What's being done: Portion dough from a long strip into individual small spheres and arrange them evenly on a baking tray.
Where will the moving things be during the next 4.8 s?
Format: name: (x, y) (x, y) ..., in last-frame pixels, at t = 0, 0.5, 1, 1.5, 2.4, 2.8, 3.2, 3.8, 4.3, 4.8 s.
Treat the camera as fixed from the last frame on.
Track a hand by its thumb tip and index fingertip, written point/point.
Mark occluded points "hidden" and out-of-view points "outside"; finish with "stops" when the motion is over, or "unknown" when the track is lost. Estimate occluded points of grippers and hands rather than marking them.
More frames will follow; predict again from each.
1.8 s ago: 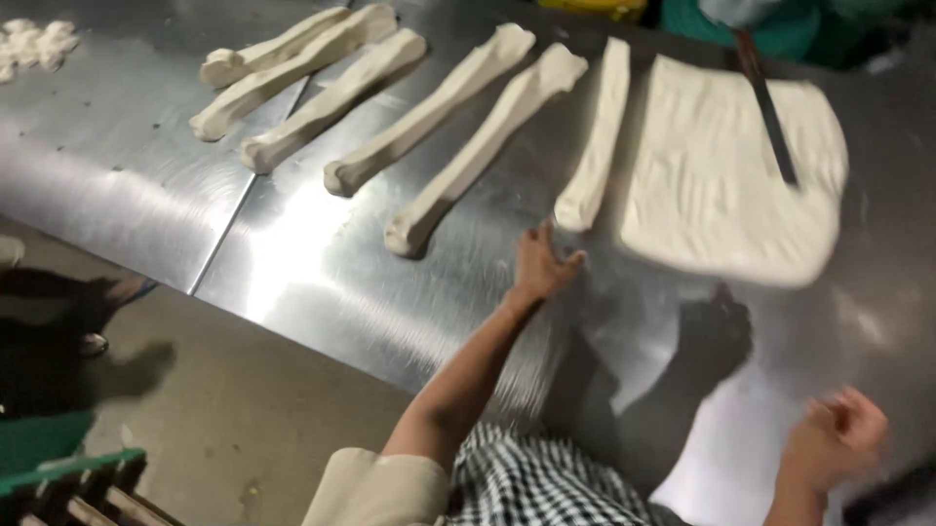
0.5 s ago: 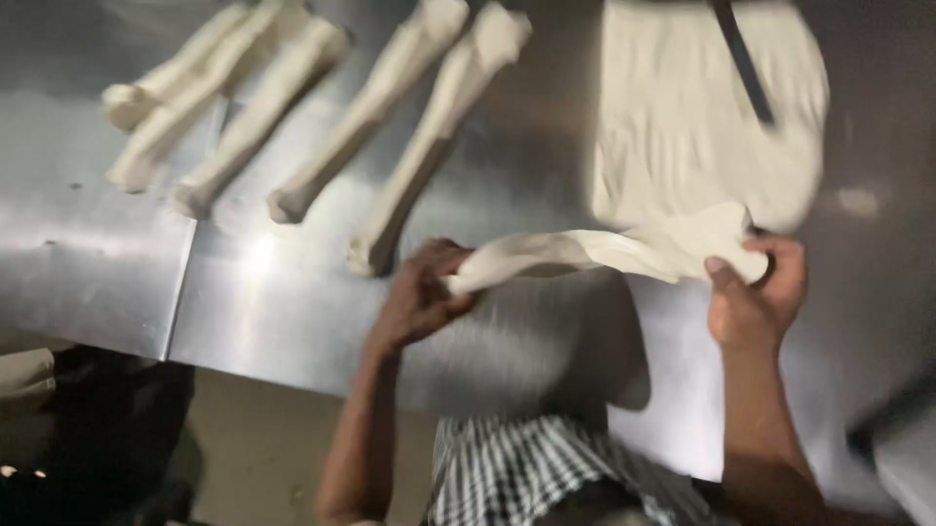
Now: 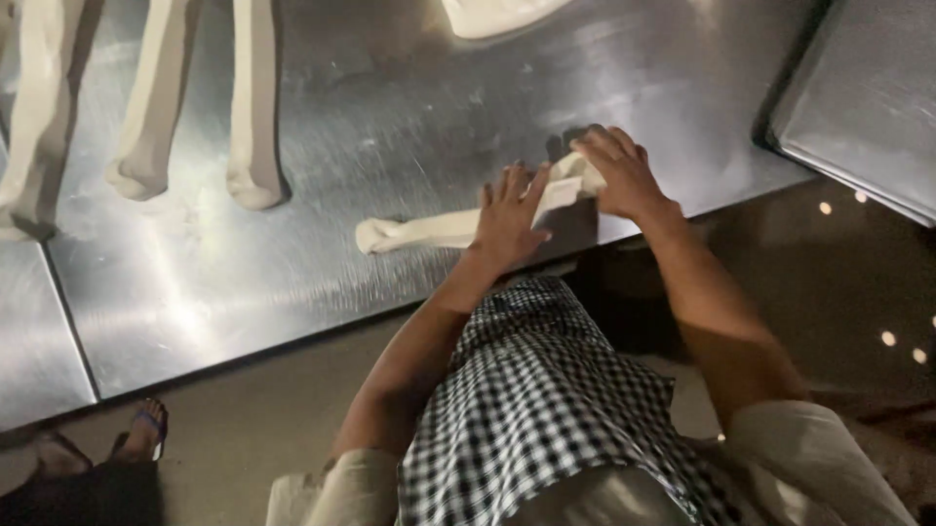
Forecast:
long dough strip: (475, 224) (515, 222) (533, 155) (569, 196) (511, 184) (528, 255) (469, 161) (482, 122) (494, 156) (544, 157)
left hand: (539, 236)/(539, 170) (617, 267)/(618, 219) (571, 105)/(530, 75) (555, 246)/(528, 215) (499, 238)/(496, 209) (424, 263)/(422, 220) (358, 243)/(338, 203) (475, 107)/(426, 75) (383, 206)/(357, 191) (451, 231)/(417, 189)
right hand: (605, 199)/(583, 145) (622, 238)/(633, 198) (608, 32)/outside (678, 188)/(669, 156) (547, 201)/(523, 170) (562, 238)/(536, 216) (523, 198)/(506, 167) (502, 113)/(513, 63) (525, 159)/(520, 134) (478, 216)/(467, 180)

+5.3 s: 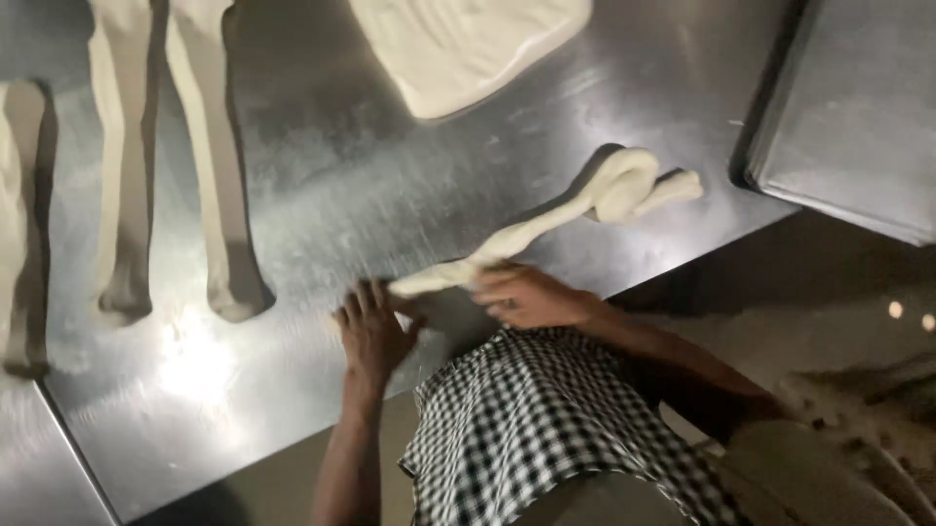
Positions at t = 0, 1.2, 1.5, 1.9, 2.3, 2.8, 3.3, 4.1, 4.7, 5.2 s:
long dough strip: (541, 224) (449, 246) (457, 227) (471, 268) (436, 281) (429, 260) (443, 269) (421, 267) (421, 278) (399, 289)
small dough ball: hidden hidden hidden hidden hidden hidden hidden (584, 231) (561, 83) (561, 83)
left hand: (423, 312)/(375, 277) (535, 218)/(518, 183) (475, 188)/(432, 170) (594, 236)/(560, 181) (583, 185)/(562, 152) (598, 170)/(579, 175) (587, 151)/(567, 147) (512, 187)/(484, 167) (548, 210)/(538, 197) (571, 211)/(554, 201)
right hand: (502, 295)/(482, 274) (567, 194)/(568, 140) (571, 145)/(581, 98) (594, 199)/(585, 176) (569, 193)/(552, 175) (573, 146)/(572, 130) (551, 139)/(549, 125) (573, 209)/(563, 192) (548, 195)/(538, 185) (557, 161)/(577, 183)

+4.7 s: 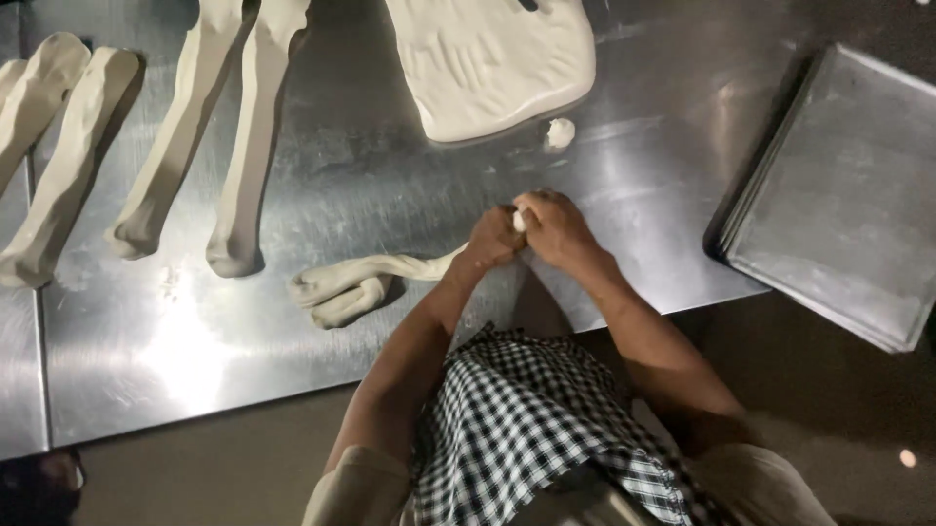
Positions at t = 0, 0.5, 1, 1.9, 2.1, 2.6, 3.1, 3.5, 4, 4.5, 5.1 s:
long dough strip: (402, 266) (378, 267) (376, 272) (411, 257) (423, 259) (433, 255) (402, 260) (366, 267) (351, 274) (388, 262) (364, 266)
small dough ball: hidden hidden (518, 195) (570, 162) stops
left hand: (533, 236)/(527, 225) (547, 232)/(536, 223) (492, 205)/(486, 185) (524, 253)/(516, 216) (501, 203)/(473, 170) (564, 269)/(554, 233) (551, 221)/(546, 213) (501, 213)/(493, 209) (494, 230)/(501, 168) (534, 238)/(524, 229) (459, 206)/(449, 209)
right hand: (526, 209)/(520, 200) (539, 180)/(554, 205) (493, 212)/(517, 194) (529, 258)/(547, 217) (550, 198)/(577, 156) (557, 257)/(553, 239) (529, 188)/(549, 197) (496, 175)/(508, 194) (495, 200)/(529, 174) (526, 200)/(537, 206) (478, 311)/(478, 302)

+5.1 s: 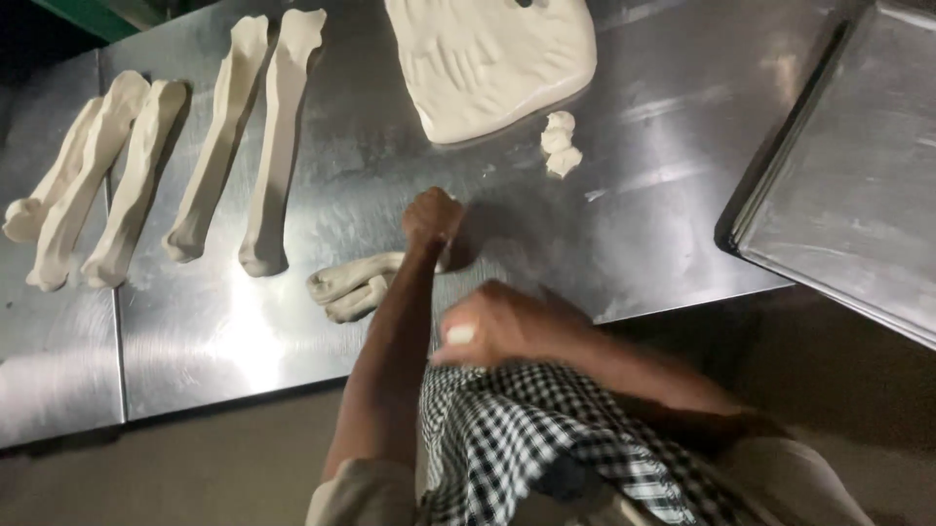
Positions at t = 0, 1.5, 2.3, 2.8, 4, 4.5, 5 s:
long dough strip: (373, 269) (346, 276) (379, 265) (360, 271) (364, 273) (348, 276) (351, 284)
small dough ball: (461, 335) (539, 166) stops
small dough ball: hidden (386, 336) (519, 176) stops
small dough ball: hidden hidden hidden (460, 287) (488, 179) stops
small dough ball: hidden hidden hidden hidden hidden (437, 271) (488, 200)
left hand: (460, 207)/(453, 210) (451, 211)/(445, 204) (485, 234)/(478, 232) (437, 208)/(429, 207) (468, 239)/(460, 229) (429, 237)/(414, 216) (439, 264)/(430, 248)
right hand: (459, 312)/(461, 302) (409, 276)/(413, 270) (472, 208)/(475, 205) (423, 296)/(434, 298) (451, 197)/(466, 216) (429, 263)/(430, 262) (400, 237)/(411, 231)

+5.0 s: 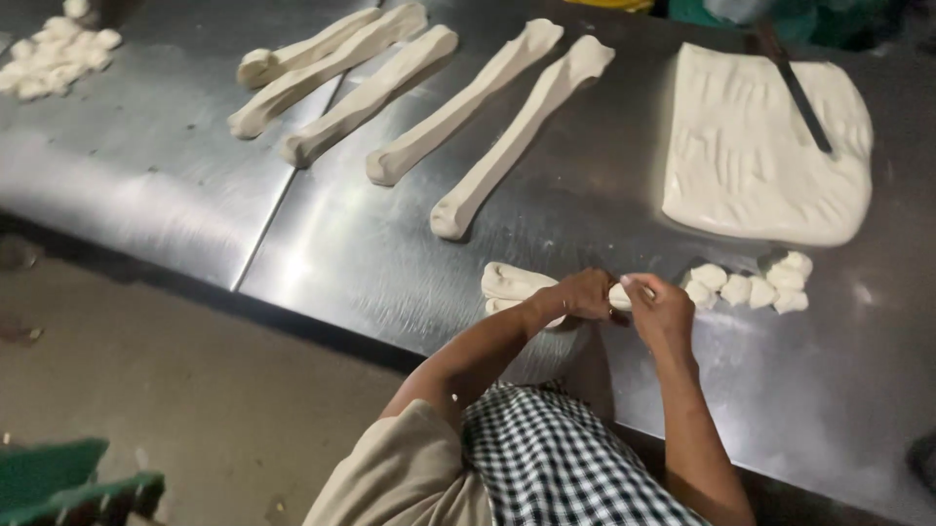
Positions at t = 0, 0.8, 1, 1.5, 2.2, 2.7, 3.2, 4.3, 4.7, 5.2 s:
long dough strip: (526, 288) (528, 278) (522, 280) (535, 306) (519, 277) (527, 304) (563, 293) (507, 305) (528, 299) (526, 296)
small dough ball: hidden hidden hidden hidden hidden (619, 248) (655, 244) stops
small dough ball: hidden hidden hidden hidden hidden hidden hidden (549, 282) (634, 263) (634, 263)
left hand: (619, 319)/(610, 298) (620, 320)/(614, 307) (616, 303)/(606, 291) (591, 298)/(614, 250) (602, 304)/(592, 290) (546, 282)/(561, 241) (577, 288)/(577, 270) (563, 262)/(560, 248) (561, 280)/(588, 219) (539, 300)/(540, 273)
right hand: (627, 280)/(630, 278) (641, 286)/(641, 305) (635, 280)/(631, 295) (596, 277)/(607, 276) (617, 262)/(618, 282) (555, 255)/(568, 258) (579, 266)/(603, 262) (544, 277)/(547, 272) (570, 271)/(570, 269) (550, 293)/(559, 283)

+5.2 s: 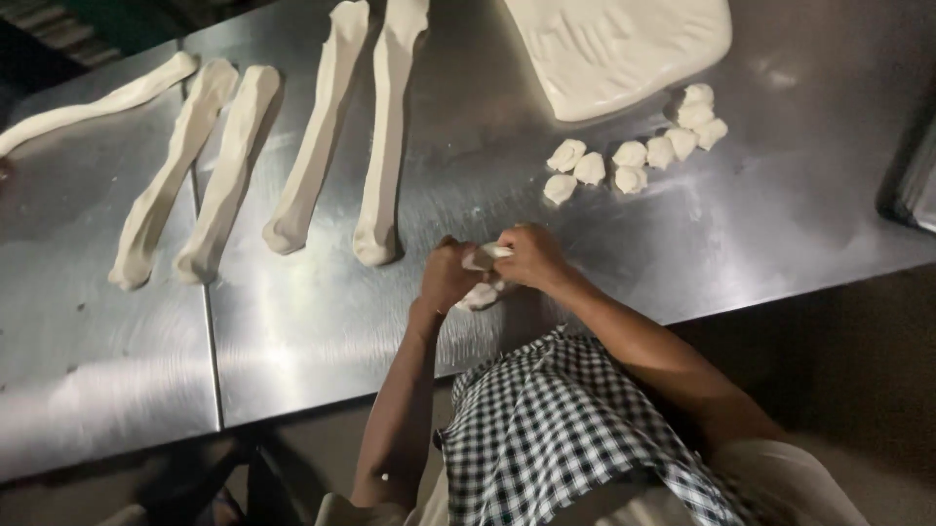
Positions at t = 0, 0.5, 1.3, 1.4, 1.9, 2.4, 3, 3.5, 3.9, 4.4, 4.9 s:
long dough strip: (483, 278) (560, 256) (568, 257) (555, 259) (546, 270) (638, 273) (638, 246) (640, 271) (655, 215) (641, 269) (584, 275)
left hand: (496, 274)/(482, 249) (545, 296)/(518, 243) (579, 290)/(558, 245) (582, 283)/(566, 265) (538, 303)/(535, 257) (611, 305)/(608, 268) (642, 211)/(611, 163) (725, 309)/(704, 269) (638, 195)/(594, 167) (705, 261)/(691, 218) (692, 213)/(682, 213)
right hand: (502, 261)/(505, 247) (652, 277)/(645, 226) (634, 280)/(632, 279) (612, 293)/(603, 290) (573, 288)/(573, 235) (687, 290)/(692, 271) (675, 191)/(726, 158) (706, 280)/(707, 233) (685, 163)/(717, 121) (747, 237)/(737, 215) (700, 188)/(708, 185)

